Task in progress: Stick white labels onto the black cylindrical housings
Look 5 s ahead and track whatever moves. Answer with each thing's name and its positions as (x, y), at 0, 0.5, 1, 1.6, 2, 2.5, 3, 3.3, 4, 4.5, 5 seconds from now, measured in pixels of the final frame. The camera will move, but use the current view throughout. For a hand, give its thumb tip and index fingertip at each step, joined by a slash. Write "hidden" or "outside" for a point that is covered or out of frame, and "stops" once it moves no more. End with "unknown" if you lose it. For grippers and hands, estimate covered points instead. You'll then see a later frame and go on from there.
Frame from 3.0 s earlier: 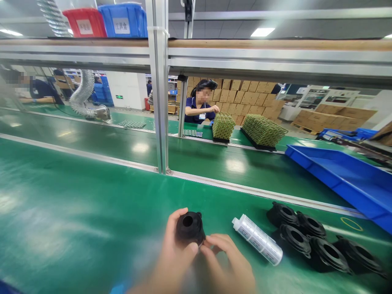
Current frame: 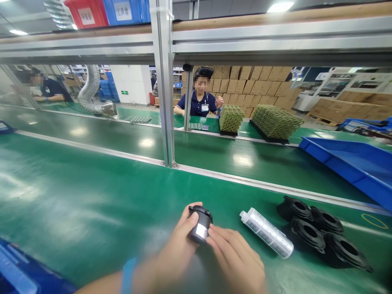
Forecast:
black cylindrical housing with white label: (200, 225) (199, 225) (198, 226) (200, 225) (199, 225) (201, 239) (200, 242) (202, 246) (204, 247) (201, 239) (200, 241)
left hand: (195, 212)/(200, 207) (194, 211)/(200, 209) (197, 212)/(201, 211) (199, 215)/(199, 203) (209, 240)/(197, 205) (211, 245)/(204, 223) (210, 254)/(196, 231) (210, 263)/(200, 238) (214, 270)/(206, 242) (207, 248)/(199, 227) (202, 246)/(202, 233)
right hand: (218, 242)/(208, 236) (214, 240)/(207, 233) (213, 240)/(207, 238) (216, 238)/(214, 243) (216, 236)/(215, 239) (216, 237)/(219, 249) (222, 242)/(222, 251) (220, 244)/(222, 255) (223, 247)/(224, 255) (229, 247)/(229, 254) (221, 242)/(217, 240)

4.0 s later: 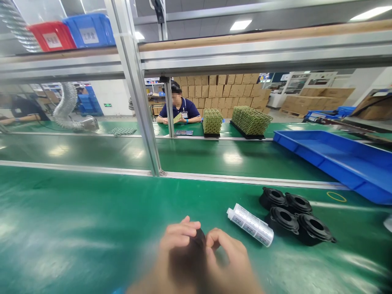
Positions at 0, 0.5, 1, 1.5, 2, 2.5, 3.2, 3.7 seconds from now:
black cylindrical housing with white label: (189, 251) (183, 243) (184, 246) (189, 246) (188, 245) (190, 247) (184, 241) (185, 240)
left hand: (197, 272)/(187, 245) (190, 251)/(179, 231) (186, 250)/(182, 237) (191, 251)/(188, 235) (195, 255)/(185, 230) (196, 258)/(185, 232) (190, 248)/(178, 228) (192, 247)/(180, 226)
right hand: (209, 247)/(210, 255) (214, 246)/(213, 253) (206, 243)/(202, 242) (211, 243)/(212, 253) (209, 244)/(210, 251) (209, 247)/(212, 253) (209, 241)/(202, 231) (207, 239)/(204, 241)

